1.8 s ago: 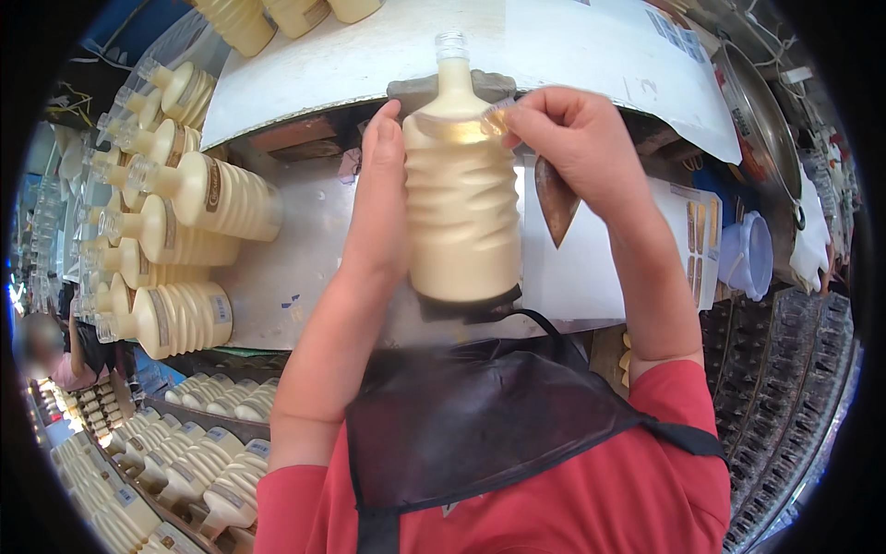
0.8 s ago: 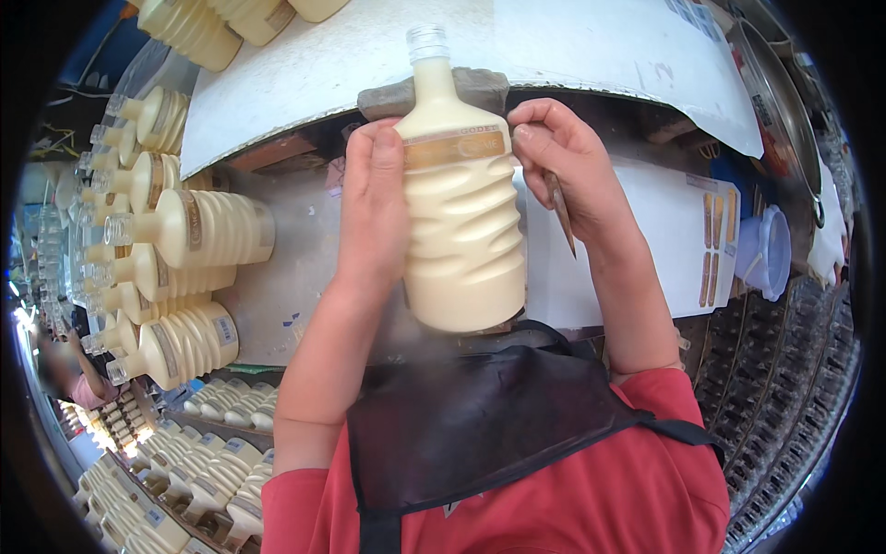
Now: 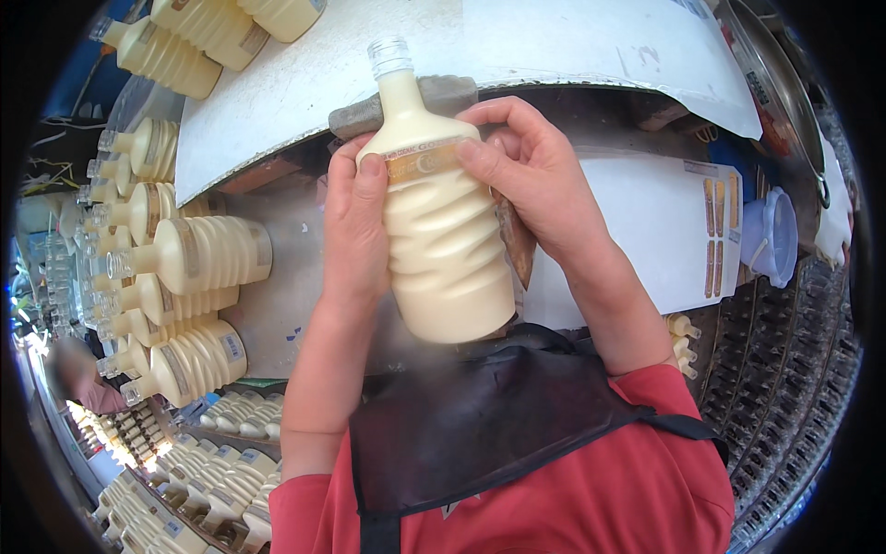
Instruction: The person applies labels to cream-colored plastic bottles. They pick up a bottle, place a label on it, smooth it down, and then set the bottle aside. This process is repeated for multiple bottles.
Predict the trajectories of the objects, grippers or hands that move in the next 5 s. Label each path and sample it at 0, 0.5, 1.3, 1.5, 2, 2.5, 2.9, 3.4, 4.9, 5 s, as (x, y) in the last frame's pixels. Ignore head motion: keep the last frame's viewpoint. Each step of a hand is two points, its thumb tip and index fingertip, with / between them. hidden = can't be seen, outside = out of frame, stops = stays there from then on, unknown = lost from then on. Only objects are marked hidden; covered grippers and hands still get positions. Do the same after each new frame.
long gold label: (422, 161) (414, 160) (436, 152) (435, 153) (445, 150) (447, 148) (444, 147) (432, 155) hidden (417, 153)
brown scraper card: (516, 242) (547, 229) (518, 243) (516, 244) (531, 232) (524, 237) (522, 237) (541, 232) (429, 146) (475, 148)
left hand: (360, 151)/(387, 133) (373, 176)/(387, 142) (383, 161)/(392, 141) (378, 161)/(388, 140) (375, 173)/(386, 149) (408, 170)/(389, 141) (391, 167)/(390, 140) (357, 157)/(390, 134) (368, 149)/(385, 131) (365, 150)/(383, 132)
right hand: (457, 148)/(459, 128) (503, 134)/(465, 117) (453, 154)/(466, 123) (452, 156)/(466, 122) (464, 141)/(471, 118) (463, 146)/(478, 115) (464, 143)/(475, 113) (495, 120)/(466, 120) (438, 157)/(434, 111) (492, 136)/(491, 101)

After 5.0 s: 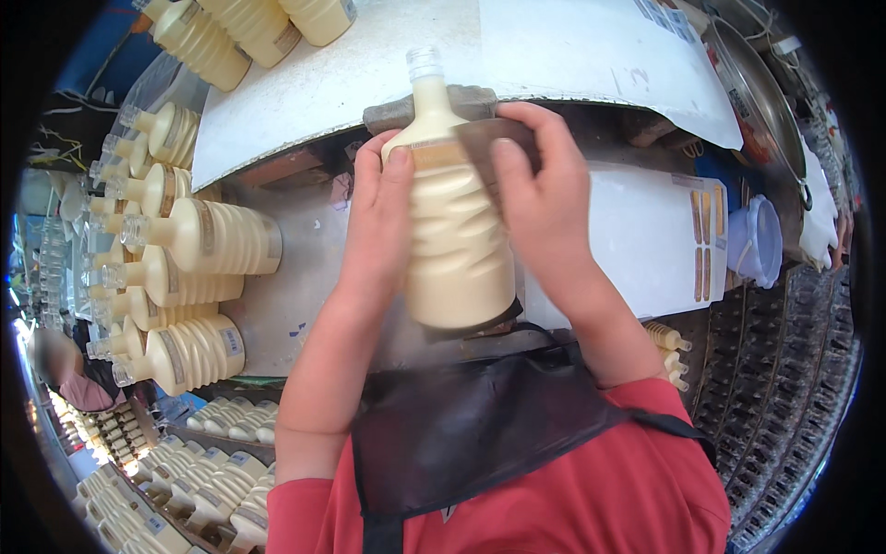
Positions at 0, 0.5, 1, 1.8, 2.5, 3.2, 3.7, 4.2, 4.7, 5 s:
cream ribbed bottle: (451, 219) (433, 222) (448, 153) (452, 224) (441, 223) (444, 159) (460, 222) (451, 220) (447, 229) (451, 221)
long gold label: (438, 154) (449, 151) (457, 149) (439, 160) (454, 155) (452, 156) (449, 160) (433, 166) (431, 185) (436, 171)
brown scraper card: (491, 150) (419, 190) (458, 158) (508, 121) (437, 189) (481, 159) (505, 145) (644, 91) (582, 60) (591, 74)
left hand: (393, 146)/(405, 135) (340, 147)/(409, 125) (331, 155)/(411, 134) (379, 145)/(427, 148) (378, 145)/(434, 142) (341, 173)/(409, 142) (443, 229)/(397, 152) (439, 251)/(370, 174) (442, 269)/(375, 187) (448, 259)/(381, 179)
right hand: (507, 140)/(508, 110) (462, 201)/(442, 186) (394, 213)/(384, 190) (518, 111)/(524, 79) (473, 213)/(461, 195) (399, 225)/(386, 211) (515, 143)/(525, 117) (646, 38)/(647, 50) (583, 27)/(580, 33) (583, 21)/(574, 12)

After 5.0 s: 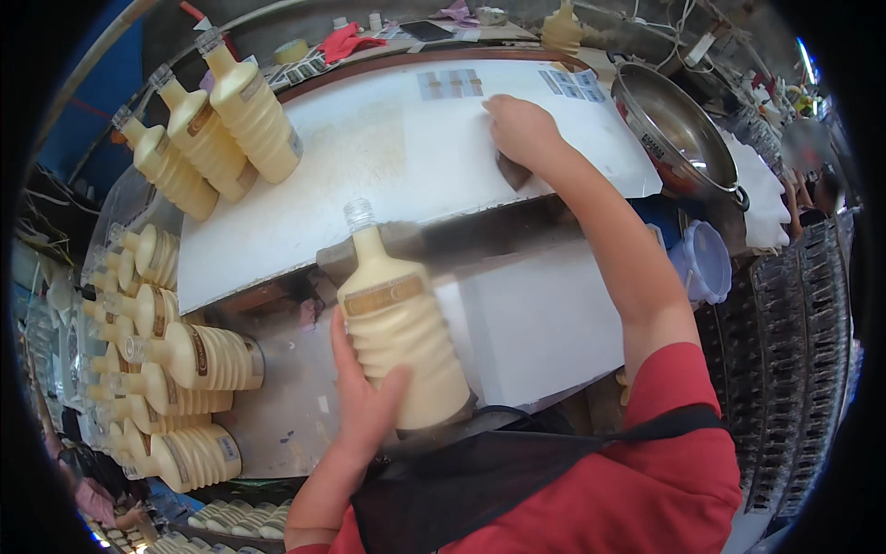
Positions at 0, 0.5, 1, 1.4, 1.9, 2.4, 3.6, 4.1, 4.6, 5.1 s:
long gold label: (383, 295) (387, 298) (387, 278) (383, 276) (380, 277) (381, 273) (384, 268) (381, 272) (383, 277) (384, 279)
brown scraper card: (512, 169) (542, 215) hidden hidden hidden (496, 419) (513, 404) (520, 410) (502, 417) (492, 424)
clear label with gold emblem: (472, 83) (505, 130) (524, 175) (412, 415) (422, 399) (423, 389) (430, 384) (422, 392) stops
left hand: (404, 368)/(339, 306) (403, 370)/(343, 308) (390, 379)/(337, 332) (426, 425)/(355, 357) (393, 383)/(360, 350) (388, 386)/(365, 349) (431, 402)/(367, 361) (427, 406)/(369, 375) (420, 410)/(359, 371) (395, 396)/(371, 367)
right hand: (498, 120)/(490, 111) (523, 162)/(526, 160) (541, 198)/(537, 186) (477, 408)/(446, 410) (486, 382)/(453, 386) (443, 378)/(444, 344) (474, 345)/(455, 340) (491, 369)/(459, 349) (479, 374)/(452, 353) (445, 382)/(443, 346)

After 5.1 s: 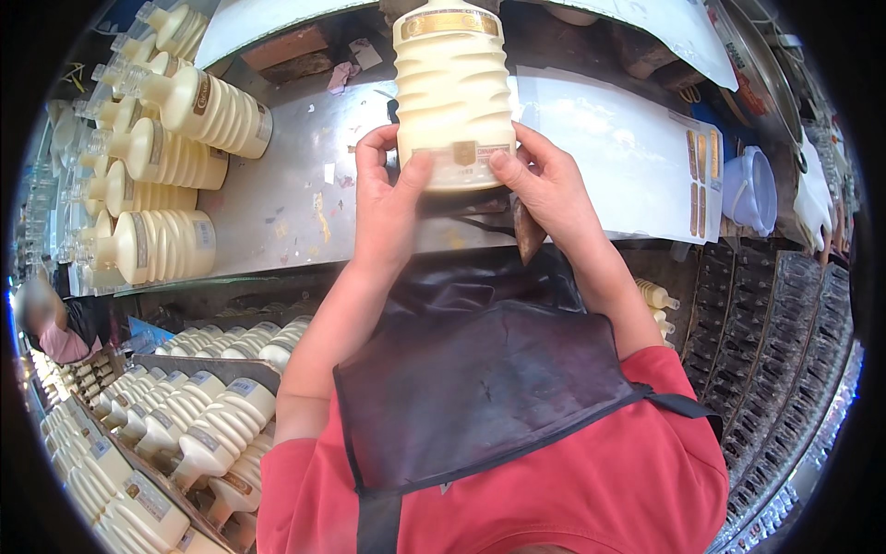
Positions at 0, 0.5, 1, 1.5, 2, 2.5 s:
brown scraper card: (526, 231) (527, 233) (487, 141) (480, 172) (525, 163) (475, 162)
clear label with gold emblem: (462, 159) (462, 160) (461, 163) (427, 155) (464, 145) (457, 153)
left hand: (426, 153)/(402, 128) (425, 156)/(400, 125) (422, 152)/(399, 120) (432, 142)/(397, 115) (414, 137)/(403, 113) (427, 139)/(413, 113)
right hand: (488, 155)/(490, 129) (489, 157)/(491, 131) (504, 156)/(500, 123) (504, 165)/(509, 131) (538, 149)/(548, 121) (491, 189)/(479, 180)

